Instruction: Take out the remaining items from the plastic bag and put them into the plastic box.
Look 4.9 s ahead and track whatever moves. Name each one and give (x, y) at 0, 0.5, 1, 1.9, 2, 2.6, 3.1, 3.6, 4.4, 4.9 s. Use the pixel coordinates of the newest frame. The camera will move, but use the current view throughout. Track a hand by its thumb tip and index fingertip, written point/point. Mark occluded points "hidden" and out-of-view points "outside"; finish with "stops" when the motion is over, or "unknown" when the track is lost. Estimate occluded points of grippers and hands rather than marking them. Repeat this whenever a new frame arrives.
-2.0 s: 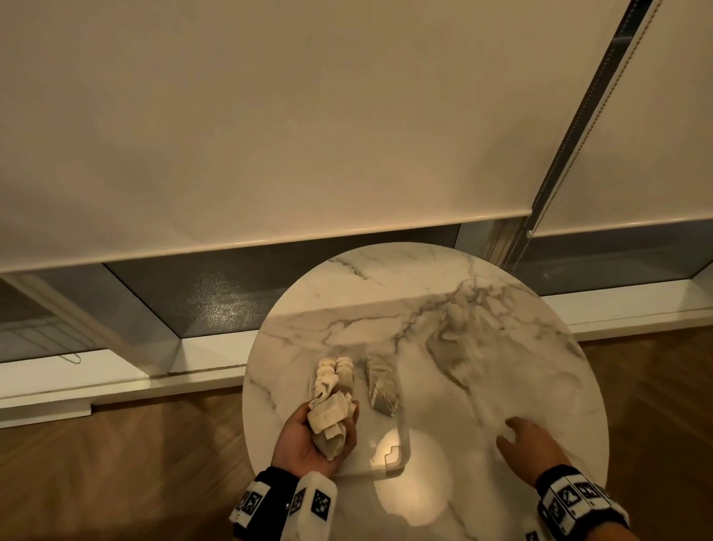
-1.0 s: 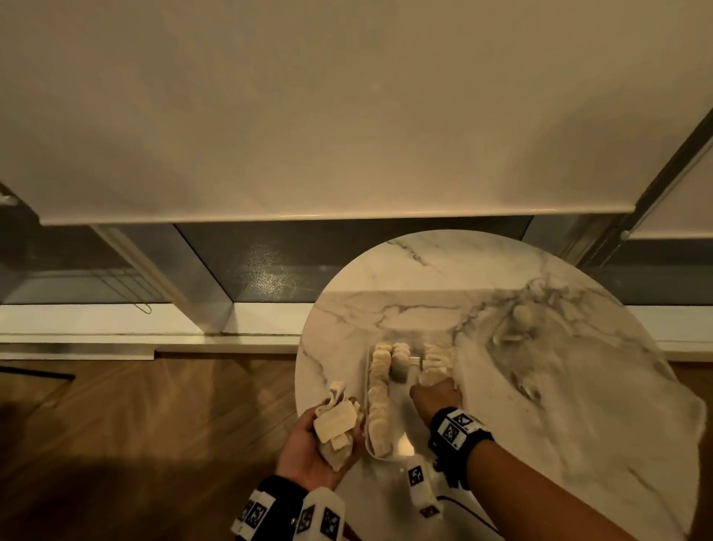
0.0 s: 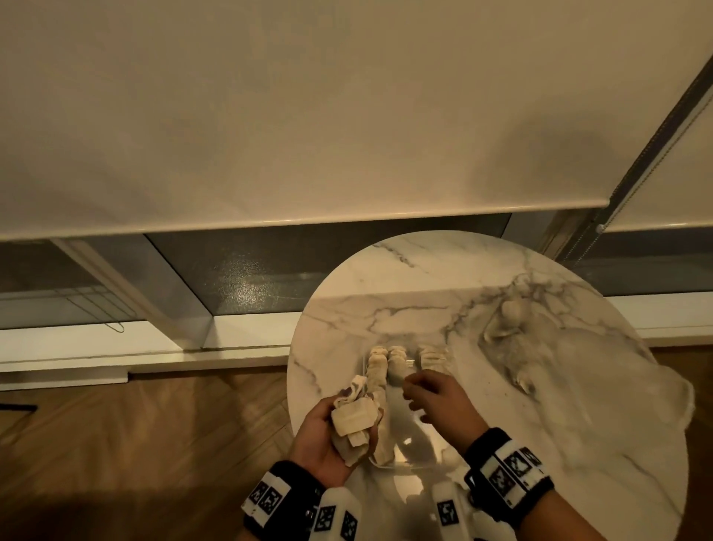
bunch of white tea bags: (354, 421) (372, 421) (369, 424) (351, 417) (343, 419) (327, 422) (314, 417) (321, 418) (345, 396) (323, 387)
small white tea bag: hidden (376, 411) (374, 410) (394, 368) (405, 362) (397, 391) (394, 376) (392, 376) hidden hidden
small white tea bag: hidden hidden hidden hidden hidden hidden hidden (357, 403) (375, 392) (411, 382)
left hand: (349, 395)/(375, 397) (371, 387)/(394, 389) (375, 390)/(395, 394) (360, 394)/(372, 396) (353, 395)/(367, 395) (331, 398)/(347, 399) (314, 391)/(334, 387) (322, 390)/(341, 386) (353, 360)/(378, 357) (321, 356)/(329, 345)
right hand: (407, 388)/(401, 386) (389, 424)/(376, 400) (383, 411)/(378, 396) (409, 364)/(405, 364) (413, 362)/(410, 359) (402, 381)/(397, 383) (403, 366)/(398, 367) (395, 375)/(391, 366) (383, 392)/(377, 396) (411, 384)/(410, 384)

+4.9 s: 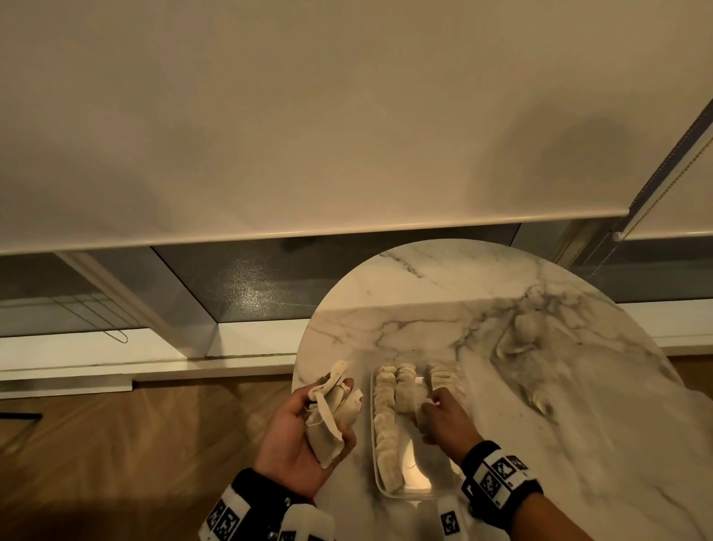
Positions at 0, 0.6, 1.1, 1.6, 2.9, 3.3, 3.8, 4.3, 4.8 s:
bunch of white tea bags: (330, 417) (323, 427) (326, 431) (363, 444) (341, 445) (332, 448) (344, 446) (360, 443) (345, 446)
small white tea bag: (421, 404) (406, 405) (403, 399) hidden hidden hidden hidden hidden hidden
small white tea bag: hidden hidden hidden (385, 396) (408, 422) (404, 408) (404, 412) (404, 416) (405, 421)
large white tea bag: hidden hidden hidden hidden hidden hidden (333, 473) (419, 512) (451, 470)
left hand: (328, 383)/(335, 370) (319, 392)/(340, 377) (324, 398)/(335, 381) (369, 406)/(391, 398) (345, 403)/(363, 399) (332, 407)/(350, 400) (343, 406)/(359, 395) (366, 405)/(386, 396) (342, 414)/(352, 409)
right hand: (422, 406)/(421, 406) (413, 401)/(408, 401) (415, 395)/(411, 392) (382, 408)/(376, 386) (416, 415)/(407, 414) (412, 397)/(405, 396) (390, 412)/(390, 420) (393, 429)/(392, 434) (452, 404)/(451, 410)

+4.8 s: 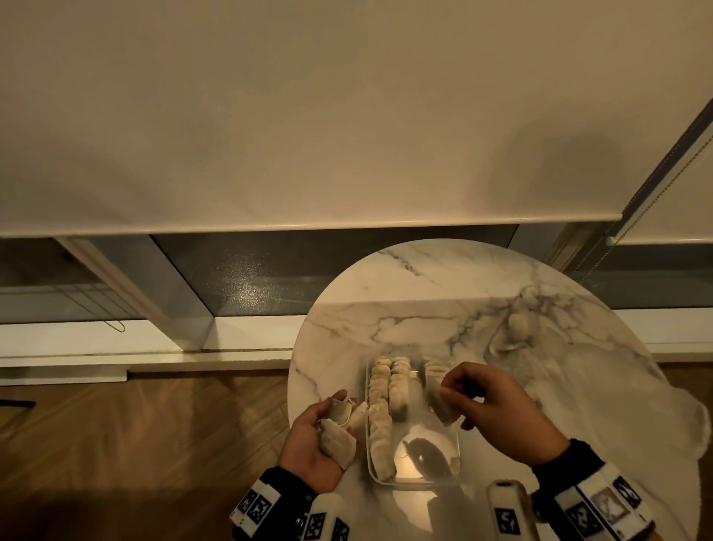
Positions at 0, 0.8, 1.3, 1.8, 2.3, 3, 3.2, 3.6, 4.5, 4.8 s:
bunch of white tea bags: (340, 431) (337, 430) (337, 431) (342, 430) (347, 431) (348, 423) (348, 416) (344, 408) (327, 411) (320, 412)
white tea bag with string: (336, 443) (333, 442) (334, 443) (339, 444) (344, 444) (349, 443) (347, 439) (346, 436) (381, 432) (385, 439)
left hand: (338, 400)/(347, 396) (337, 401)/(340, 393) (338, 402)/(340, 395) (336, 404)/(343, 395) (345, 400)/(357, 395) (345, 395)/(360, 388) (347, 394)/(361, 385) (338, 386)/(350, 377) (320, 388)/(330, 381) (311, 391)/(322, 383)
right hand: (445, 391)/(444, 396) (454, 388)/(444, 392) (454, 381)/(440, 369) (423, 411)/(437, 406) (424, 413)/(430, 408) (362, 429)/(372, 436) (349, 441)/(361, 436) (357, 447)/(360, 429) (376, 425)/(382, 416) (385, 438)/(371, 400)

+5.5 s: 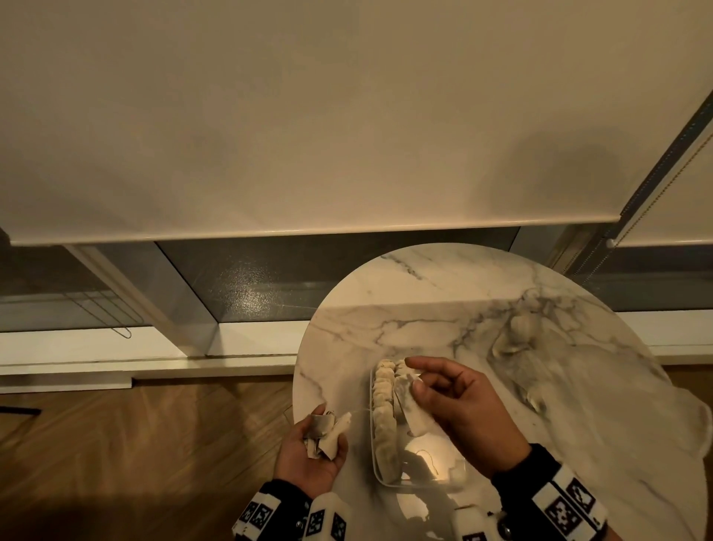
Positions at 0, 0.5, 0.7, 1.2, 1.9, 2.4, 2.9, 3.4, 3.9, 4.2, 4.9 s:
bunch of white tea bags: (326, 434) (326, 435) (327, 436) (326, 438) (326, 438) (325, 438) (337, 425) (354, 419) (351, 419) (353, 420) (344, 411)
white tea bag with string: (413, 406) (420, 400) (421, 408) (410, 420) (404, 412) stops
large white tea bag: (333, 436) (333, 438) (334, 438) (333, 441) (333, 441) (332, 441) (347, 431) (367, 431) (369, 427) (376, 432) (410, 448)
left hand: (321, 413)/(330, 407) (320, 415)/(329, 409) (318, 416)/(330, 410) (320, 418)/(329, 412) (319, 418)/(329, 412) (317, 418)/(327, 411) (332, 403)/(343, 398) (351, 397)/(365, 390) (349, 398)/(364, 394) (347, 399)/(365, 396) (341, 392)/(356, 387)
right hand: (408, 387)/(406, 368) (421, 395)/(423, 397) (424, 403)/(425, 406) (415, 416)/(419, 417) (406, 401)/(408, 404) (404, 411)/(410, 412) (412, 411)/(419, 401) (383, 419)/(387, 418) (380, 418)/(380, 399) (382, 426)/(383, 427) (408, 429)/(401, 415)

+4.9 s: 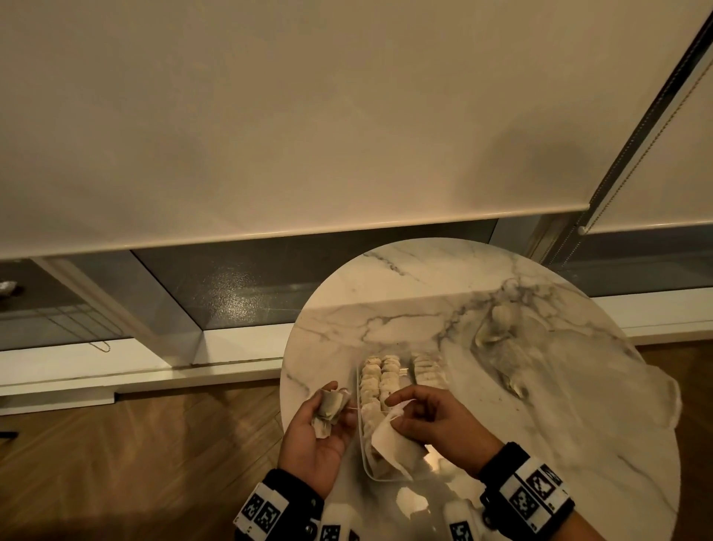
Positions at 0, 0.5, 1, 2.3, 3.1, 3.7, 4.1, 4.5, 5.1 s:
bunch of white tea bags: (330, 409) (316, 391) (348, 420) (330, 405) (313, 407) (310, 409) (314, 408) (334, 406) (336, 409)
large white tea bag: (397, 442) (414, 450) (432, 404) (435, 415) (437, 431) (434, 404) (434, 406) hidden hidden
white tea bag: hidden hidden hidden hidden hidden hidden hidden (363, 407) (421, 411)
left hand: (326, 390)/(341, 385) (311, 372)/(326, 365) (348, 401)/(363, 400) (334, 392)/(339, 382) (317, 391)/(322, 380) (314, 396)/(319, 384) (317, 396)/(321, 385) (344, 395)/(347, 386) (344, 398)/(349, 391)
right hand: (393, 423)/(387, 409) (413, 430)/(403, 420) (431, 390)/(417, 374) (439, 406)/(434, 397) (440, 416)/(429, 411) (440, 381)/(431, 380) (439, 375)/(428, 370) (375, 368)/(379, 410) (419, 408)/(420, 397)

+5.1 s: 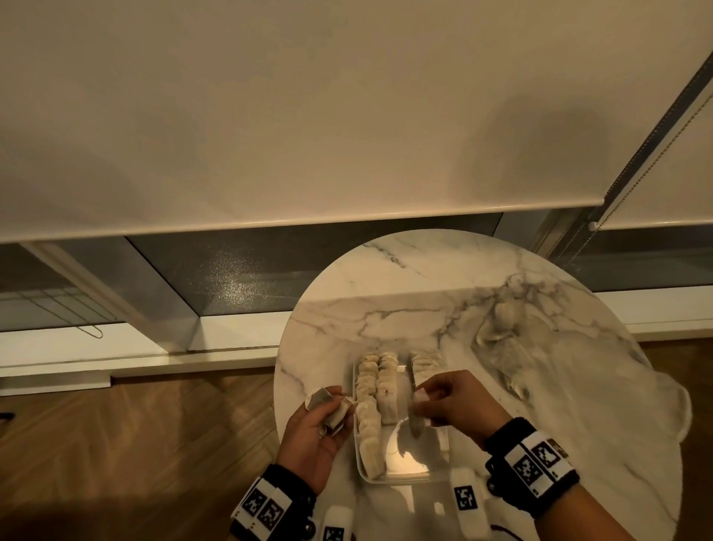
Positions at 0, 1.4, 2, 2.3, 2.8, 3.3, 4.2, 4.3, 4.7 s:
bunch of white tea bags: (330, 411) (317, 410) (324, 427) (334, 430) (346, 422) (358, 427) (418, 414) (418, 416) (435, 420)
white tea bag: (419, 413) (429, 411) (431, 402) (431, 402) (431, 402) (431, 402) hidden hidden hidden
left hand: (339, 400)/(344, 392) (326, 401)/(328, 393) (333, 416)/(337, 408) (343, 420)/(347, 412) (357, 410)/(359, 401) (369, 415)/(371, 406) (417, 407)/(425, 390) (417, 407)/(424, 394) (461, 452)/(458, 429)
right hand: (417, 412)/(418, 400) (439, 394)/(435, 382) (418, 424)/(425, 417) (408, 431)/(423, 416) (403, 437)/(404, 417) (409, 439)/(412, 429) (442, 410)/(447, 410) (443, 401)/(445, 406) (435, 410)/(433, 411)

